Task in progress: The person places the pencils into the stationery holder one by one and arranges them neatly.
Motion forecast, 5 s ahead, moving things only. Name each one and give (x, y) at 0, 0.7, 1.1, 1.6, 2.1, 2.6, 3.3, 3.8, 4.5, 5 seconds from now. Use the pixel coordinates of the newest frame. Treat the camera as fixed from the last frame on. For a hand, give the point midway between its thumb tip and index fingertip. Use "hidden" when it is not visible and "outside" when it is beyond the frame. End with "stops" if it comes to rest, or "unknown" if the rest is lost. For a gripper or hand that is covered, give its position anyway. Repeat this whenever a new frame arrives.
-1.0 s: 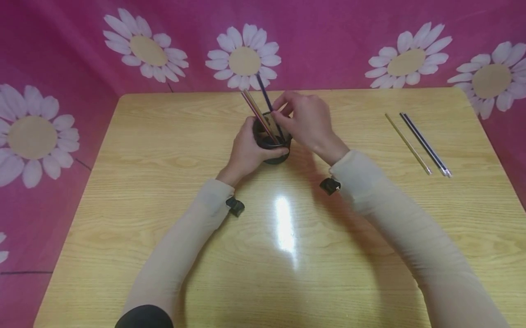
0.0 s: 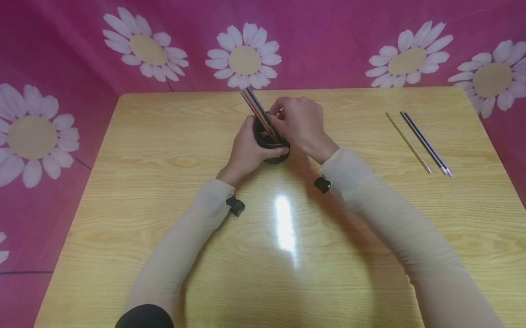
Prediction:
yellow pencil: (408, 143) (408, 143) (408, 143) (408, 143) (408, 143) (408, 142) (395, 132) (355, 110) (317, 88) (296, 80)
right hand: (276, 116) (299, 107) (336, 112) (383, 128) (405, 134) (405, 137) (393, 131) (353, 108) (319, 92) (300, 87)

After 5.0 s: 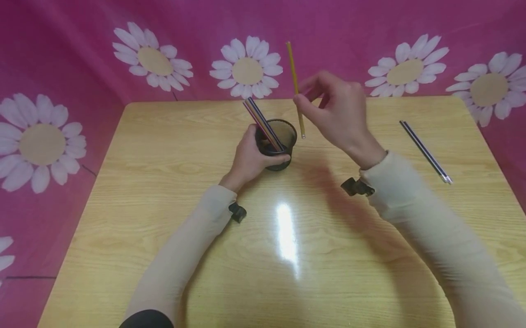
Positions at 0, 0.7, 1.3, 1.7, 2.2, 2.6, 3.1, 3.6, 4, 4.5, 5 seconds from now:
yellow pencil: (297, 90) (278, 105) (268, 118) (264, 126) (263, 129) (257, 131) stops
right hand: (301, 96) (283, 110) (274, 124) (271, 131) (268, 133) (270, 131) (294, 121) (320, 123) (344, 129) (372, 136) (402, 142)

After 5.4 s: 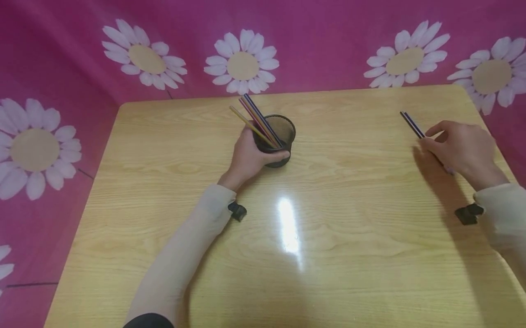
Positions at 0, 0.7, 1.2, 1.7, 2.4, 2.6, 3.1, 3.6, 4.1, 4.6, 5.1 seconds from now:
black pencil: (423, 142) (424, 143) (424, 144) (424, 143) (405, 128) (395, 124) (377, 116) (346, 108) (310, 105) (289, 93) (278, 92)
right hand: (421, 139) (423, 142) (422, 142) (421, 144) (404, 129) (395, 126) (378, 119) (348, 114) (315, 111) (296, 103) (285, 103)

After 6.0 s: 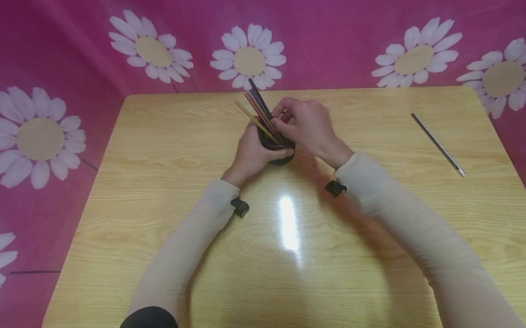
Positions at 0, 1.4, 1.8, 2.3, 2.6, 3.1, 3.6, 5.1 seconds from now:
black pencil: (267, 112) (258, 121) stops
right hand: (278, 120) (286, 119) (312, 116) (349, 122) (373, 125) (400, 127) (423, 129) (433, 141)

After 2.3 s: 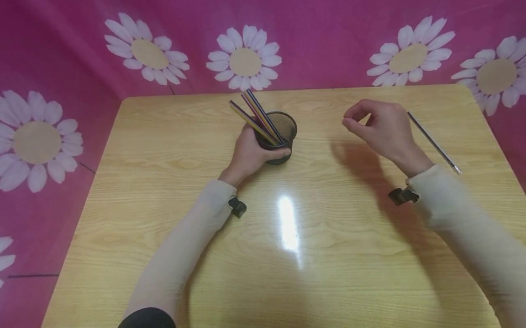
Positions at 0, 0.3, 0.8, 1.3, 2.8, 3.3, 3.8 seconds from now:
blue pencil with silver stripe: (434, 142) (434, 142) (434, 142) (434, 142) (433, 144) (412, 131) (382, 122)
right hand: (345, 121) (368, 124) (395, 126) (418, 127) (429, 139) (407, 126) (381, 117)

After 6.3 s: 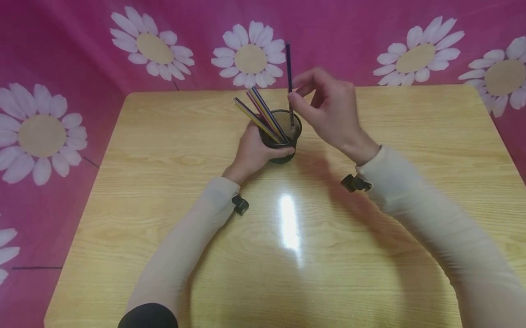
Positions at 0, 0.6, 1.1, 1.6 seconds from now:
blue pencil with silver stripe: (290, 88) (281, 105) (274, 111) (268, 117)
right hand: (295, 93) (286, 107) (280, 114) (273, 120)

